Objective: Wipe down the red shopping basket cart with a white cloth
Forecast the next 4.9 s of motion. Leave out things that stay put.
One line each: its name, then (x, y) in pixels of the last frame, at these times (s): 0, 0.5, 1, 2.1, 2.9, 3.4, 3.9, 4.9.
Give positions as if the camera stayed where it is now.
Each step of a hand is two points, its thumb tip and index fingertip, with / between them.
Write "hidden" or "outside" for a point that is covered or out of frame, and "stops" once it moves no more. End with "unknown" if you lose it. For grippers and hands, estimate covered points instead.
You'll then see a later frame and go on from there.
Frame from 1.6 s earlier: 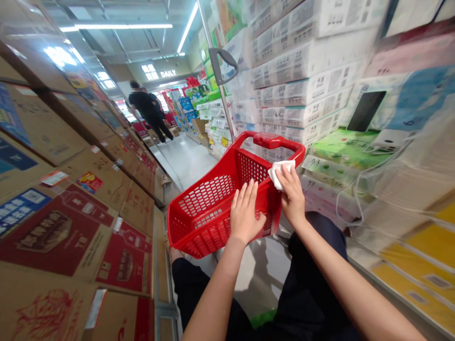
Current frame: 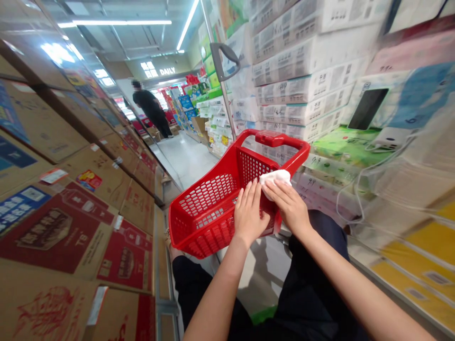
white cloth: (276, 180) (279, 181) (273, 188) (294, 157) (282, 162) (285, 163) (288, 160) (271, 175)
left hand: (262, 213)/(262, 184) (264, 214)/(264, 184) (264, 214)/(264, 183) (264, 217)/(263, 185) (266, 216)/(266, 186) (266, 217)/(265, 186) (266, 217)/(265, 186) (245, 222)/(241, 197)
right hand: (278, 199)/(267, 187) (283, 199)/(271, 187) (271, 206)/(260, 196) (300, 174)/(281, 164) (291, 182)/(280, 163) (291, 174)/(281, 158) (297, 174)/(281, 161) (279, 186)/(263, 175)

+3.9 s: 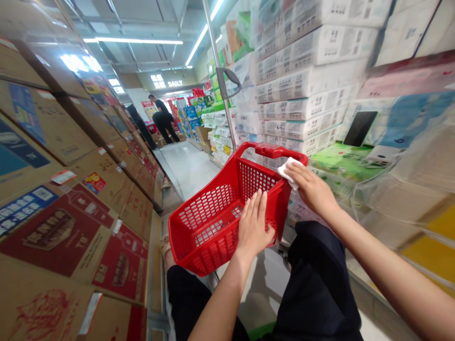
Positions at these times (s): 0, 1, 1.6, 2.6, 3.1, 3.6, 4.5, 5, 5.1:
white cloth: (289, 170) (272, 184) (275, 183) (268, 190) (255, 215) (267, 204) (241, 212) (251, 206) (246, 212)
red shopping basket cart: (231, 209) (233, 207) (233, 206) (234, 206) (233, 205) (235, 204) (237, 201) (239, 199) (240, 199)
left hand: (267, 225)/(267, 194) (246, 229)/(244, 204) (247, 228)/(243, 202) (233, 239)/(230, 212) (232, 239)/(230, 211) (234, 240)/(230, 211) (241, 234)/(231, 203) (243, 232)/(238, 203) (243, 231)/(237, 203)
right hand: (296, 184)/(282, 171) (280, 194)/(265, 184) (280, 192)/(269, 181) (276, 202)/(263, 190) (269, 227)/(253, 218) (272, 219)/(260, 205) (248, 230)/(232, 218) (258, 221)/(247, 208) (250, 232)/(241, 218)

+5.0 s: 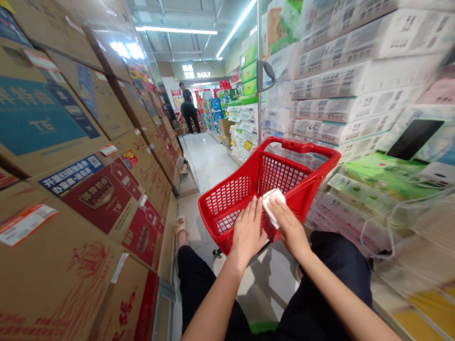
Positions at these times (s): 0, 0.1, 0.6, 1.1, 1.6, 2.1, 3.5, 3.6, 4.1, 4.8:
white cloth: (273, 204) (267, 209) (282, 213) (282, 210) (319, 177) (307, 192) (329, 161) (329, 149) (298, 172) (298, 171)
red shopping basket cart: (262, 195) (262, 195) (267, 196) (263, 196) (261, 195) (256, 196) (251, 197) (250, 197) stops
left hand: (260, 228)/(261, 199) (261, 227)/(259, 199) (273, 223)/(275, 197) (273, 223)/(279, 196) (271, 225)/(277, 197) (270, 226)/(275, 196) (269, 231)/(273, 200) stops
right hand: (278, 221)/(270, 205) (268, 229)/(262, 214) (279, 233)/(280, 215) (278, 225)/(282, 207) (313, 195)/(320, 176) (300, 200)/(310, 187) (328, 173)/(338, 156) (326, 166)/(328, 147) (306, 185)/(293, 175) (307, 185)/(294, 174)

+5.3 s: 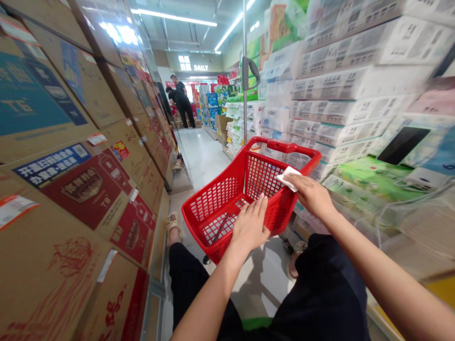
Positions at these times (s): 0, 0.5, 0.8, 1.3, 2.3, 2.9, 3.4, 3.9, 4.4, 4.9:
white cloth: (289, 177) (278, 187) (269, 193) (278, 182) (264, 202) (257, 208) (244, 207) (243, 205) (251, 197) (260, 198)
red shopping basket cart: (246, 197) (246, 197) (244, 196) (243, 198) (241, 205) (238, 208) (237, 207) (241, 204) stops
left hand: (264, 227)/(267, 199) (257, 224)/(261, 198) (252, 223)/(255, 193) (250, 223)/(252, 198) (253, 236)/(255, 203) (246, 244)/(247, 208) (232, 236)/(234, 204) (231, 227)/(232, 198) (212, 238)/(205, 213) (216, 237)/(207, 211)
right hand: (296, 190)/(283, 179) (286, 198)/(272, 188) (277, 208)/(263, 195) (282, 192)/(274, 185) (262, 219)/(252, 211) (255, 226)/(245, 217) (245, 225)/(232, 212) (251, 218)/(236, 204) (255, 212)/(243, 196) (267, 215)/(254, 197)

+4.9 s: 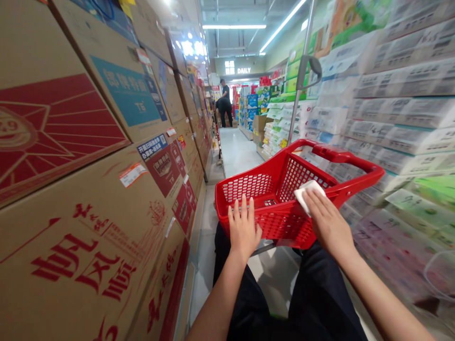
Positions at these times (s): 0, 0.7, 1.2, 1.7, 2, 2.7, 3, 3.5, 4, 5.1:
white cloth: (308, 195) (289, 199) (296, 197) (281, 200) (250, 209) (247, 210) (266, 205) (252, 210) (226, 215) (222, 216)
red shopping basket cart: (287, 198) (287, 196) (286, 195) (287, 194) (288, 197) (285, 196) (285, 194) (285, 194) (284, 193) (274, 193)
left hand: (257, 225)/(252, 199) (258, 224)/(253, 199) (257, 225)/(252, 200) (243, 225)/(243, 202) (238, 227)/(237, 202) (235, 231)/(234, 209) (238, 229)/(230, 205) (230, 231)/(229, 209) (222, 229)/(214, 209) (224, 230)/(209, 211)
right hand: (313, 214)/(303, 194) (292, 217)/(282, 198) (298, 218)/(291, 198) (287, 220)/(276, 201) (256, 226)/(243, 208) (256, 227)/(241, 211) (273, 223)/(259, 205) (262, 227)/(245, 210) (232, 230)/(216, 216) (229, 226)/(208, 219)

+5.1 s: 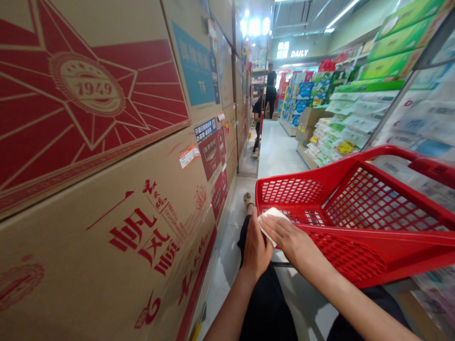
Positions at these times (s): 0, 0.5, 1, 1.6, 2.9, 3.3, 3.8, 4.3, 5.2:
white cloth: (272, 222) (327, 224) (354, 227) (325, 222) (313, 222) (296, 217) (297, 218) (304, 219) (366, 226)
red shopping basket cart: (352, 214) (360, 214) (377, 219) (392, 217) (389, 216) (392, 217) (394, 218) (400, 218) (395, 220)
left hand: (265, 235)/(255, 211) (270, 240)/(276, 212) (290, 244)/(296, 215) (349, 252)/(347, 221) (313, 237)/(324, 219) (292, 230)/(302, 215) (290, 229)/(302, 215) (293, 231)/(309, 215) (360, 240)/(371, 223)
right hand: (276, 235)/(256, 221) (330, 248)/(315, 224) (356, 253)/(346, 227) (365, 247)/(359, 219) (335, 247)/(342, 219) (336, 248)/(341, 220) (334, 249)/(343, 220) (364, 247)/(373, 220) (373, 250)/(388, 220)

